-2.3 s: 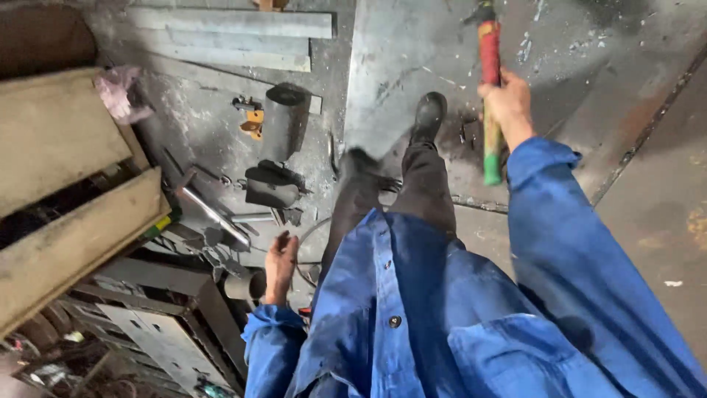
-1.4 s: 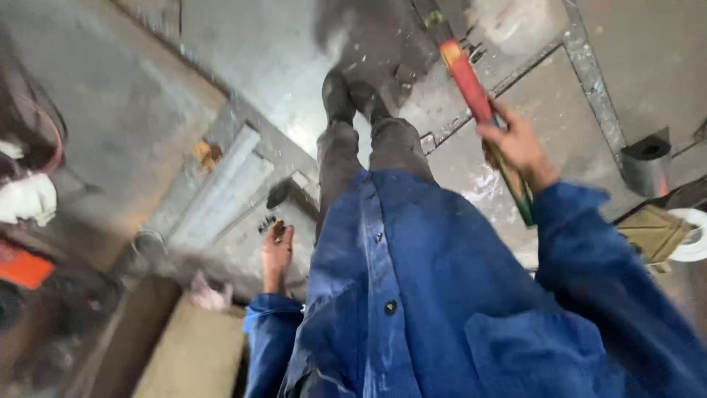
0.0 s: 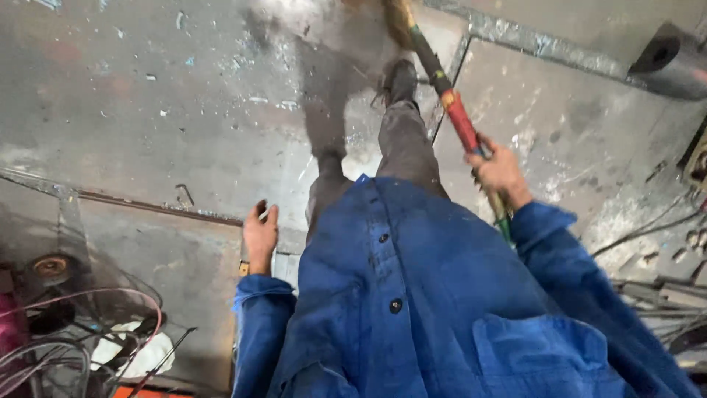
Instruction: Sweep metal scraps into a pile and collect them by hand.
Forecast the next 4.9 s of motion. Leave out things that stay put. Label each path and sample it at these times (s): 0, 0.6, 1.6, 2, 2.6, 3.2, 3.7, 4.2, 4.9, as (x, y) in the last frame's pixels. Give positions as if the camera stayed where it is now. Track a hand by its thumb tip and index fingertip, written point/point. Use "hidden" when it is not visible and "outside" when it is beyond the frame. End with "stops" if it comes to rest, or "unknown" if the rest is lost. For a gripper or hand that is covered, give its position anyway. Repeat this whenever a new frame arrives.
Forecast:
straw broom with red and green handle: (445, 91) (344, 91) (311, 163) (385, 218) (216, 177) (122, 128) (156, 92) outside outside
left hand: (273, 208)/(261, 202) (249, 254)/(231, 243) (286, 252)/(272, 232) (245, 267)/(234, 250) (107, 239)/(103, 227) (105, 256)/(103, 248) (111, 205)/(109, 197) (127, 68)/(125, 65) outside/(71, 1)
right hand: (465, 158)/(476, 134) (343, 148)/(356, 123) (326, 224)/(333, 197) (355, 266)/(376, 249) (213, 251)/(233, 220) (114, 182)/(143, 166) (140, 147)/(170, 133) (235, 40)/(264, 14) outside

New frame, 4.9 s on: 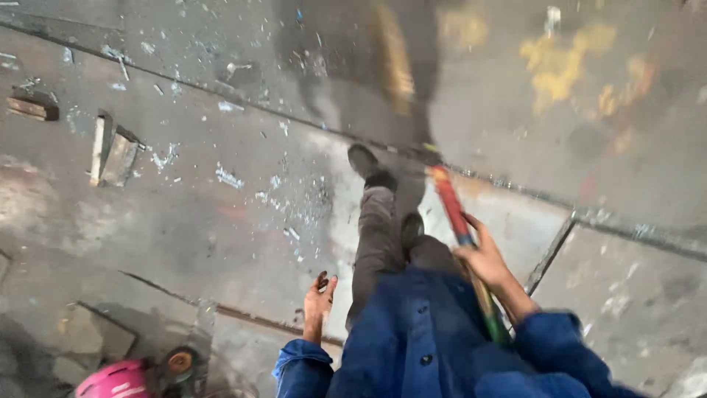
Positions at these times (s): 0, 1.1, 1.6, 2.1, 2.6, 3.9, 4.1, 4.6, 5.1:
straw broom with red and green handle: (435, 168) outside outside outside outside outside outside outside outside
left hand: (336, 275)/(325, 269) (323, 174)/(315, 177) (362, 100)/(349, 108) (376, 69)/(363, 77) (374, 20)/(361, 30) (276, 39)/(279, 56) (271, 17)/(275, 35) (285, 33)/(291, 50) (279, 34)/(290, 52)
right hand: (450, 245)/(460, 208) (464, 53)/(478, 33) outside outside (466, 27)/(460, 4) outside outside outside outside

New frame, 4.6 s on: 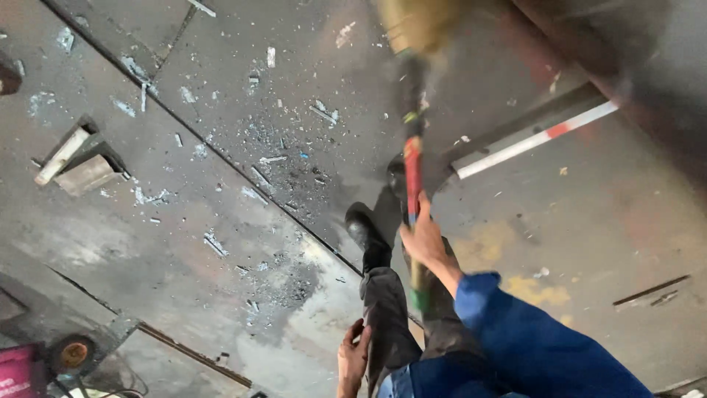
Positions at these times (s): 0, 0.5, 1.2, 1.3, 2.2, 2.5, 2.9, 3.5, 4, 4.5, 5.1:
straw broom with red and green handle: (413, 135) (344, 26) (205, 149) (204, 170) (255, 286) (339, 287) (278, 302) (248, 285) (232, 305) (158, 253) (132, 235)
left hand: (367, 329)/(361, 321) (364, 342)/(361, 332) (379, 366)/(379, 355) (382, 366)/(382, 355) (355, 384)/(355, 371) (338, 394)/(341, 378) outside/(341, 386) outside/(342, 385) (346, 360)/(354, 353) (355, 349)/(370, 341) (344, 348)/(358, 340)
right hand: (407, 226)/(429, 190) (376, 127)/(381, 84) (272, 201)/(256, 168) (274, 216)/(254, 190) (324, 325)/(306, 284) (406, 386)/(410, 323) (321, 361)/(324, 317) (294, 338)/(299, 294) (267, 326)/(259, 286) (180, 235)/(161, 225) (148, 214)/(136, 196)

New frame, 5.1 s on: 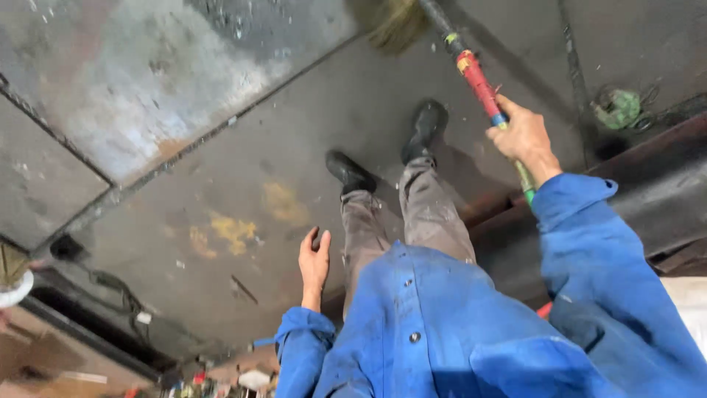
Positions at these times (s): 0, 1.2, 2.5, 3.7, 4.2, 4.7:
straw broom with red and green handle: (462, 55) (483, 99) (526, 124) (588, 85) (616, 68) (456, 99)
left hand: (327, 236)/(316, 229) (357, 219)/(345, 209) (373, 204)/(363, 196) (382, 198)/(372, 188) (369, 201)/(359, 193) (363, 207)/(354, 199)
right hand: (490, 137)/(498, 99) (529, 175)/(522, 139) (571, 202)/(579, 167) (613, 166)/(632, 134) (619, 154)/(644, 126) (459, 177)/(471, 150)

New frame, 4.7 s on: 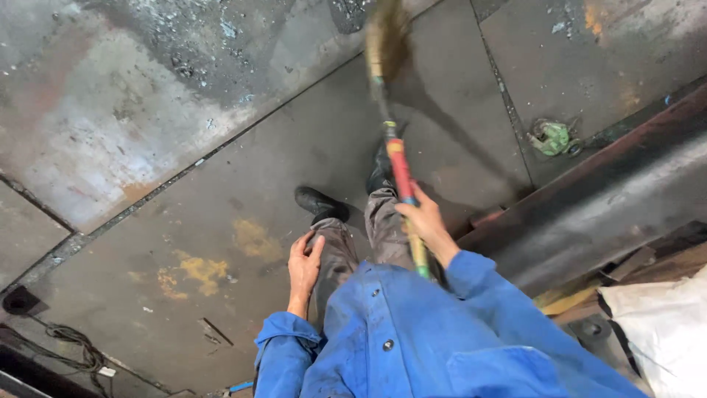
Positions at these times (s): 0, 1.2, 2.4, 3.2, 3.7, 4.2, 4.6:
straw broom with red and green handle: (393, 139) (228, 71) (204, 31) outside (62, 62) outside outside
left hand: (320, 240)/(312, 232) (192, 249)/(194, 245) (183, 235)/(187, 231) (127, 222)/(135, 223) (25, 174)/(40, 173) (10, 201)/(27, 202) (7, 168)/(31, 171)
right hand: (402, 208)/(412, 183) (249, 148)/(263, 134) (249, 121)/(264, 73) outside (105, 118)/(123, 91) outside outside/(1, 3)

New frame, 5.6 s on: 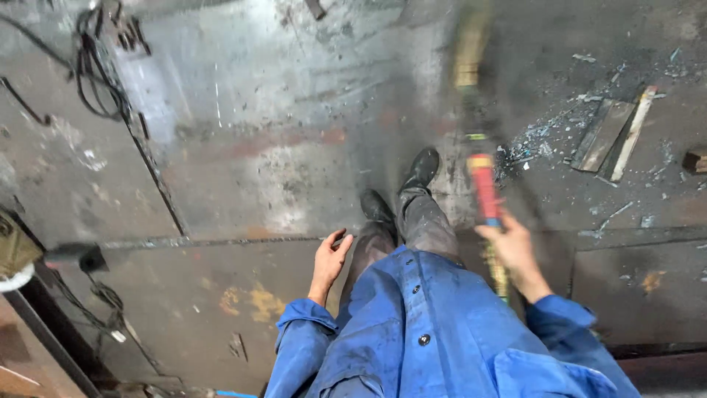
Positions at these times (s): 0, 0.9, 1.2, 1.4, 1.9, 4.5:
straw broom with red and green handle: (478, 155) (599, 61) (508, 105) (621, 135) (526, 280) (434, 128)
short flat grey metal plate: (602, 135) (602, 135) (602, 135) (602, 135) (602, 135) (585, 141)
left hand: (350, 237)/(343, 228) (362, 117)/(354, 113) (401, 76)/(388, 71) (450, 69)/(435, 59) (654, 91)/(650, 63) (565, 137)/(596, 127)
right hand: (478, 226)/(486, 202) (557, 141)/(568, 128) (503, 167)/(507, 156) (579, 188)/(580, 184) (488, 286)/(481, 292) (450, 103)/(434, 117)

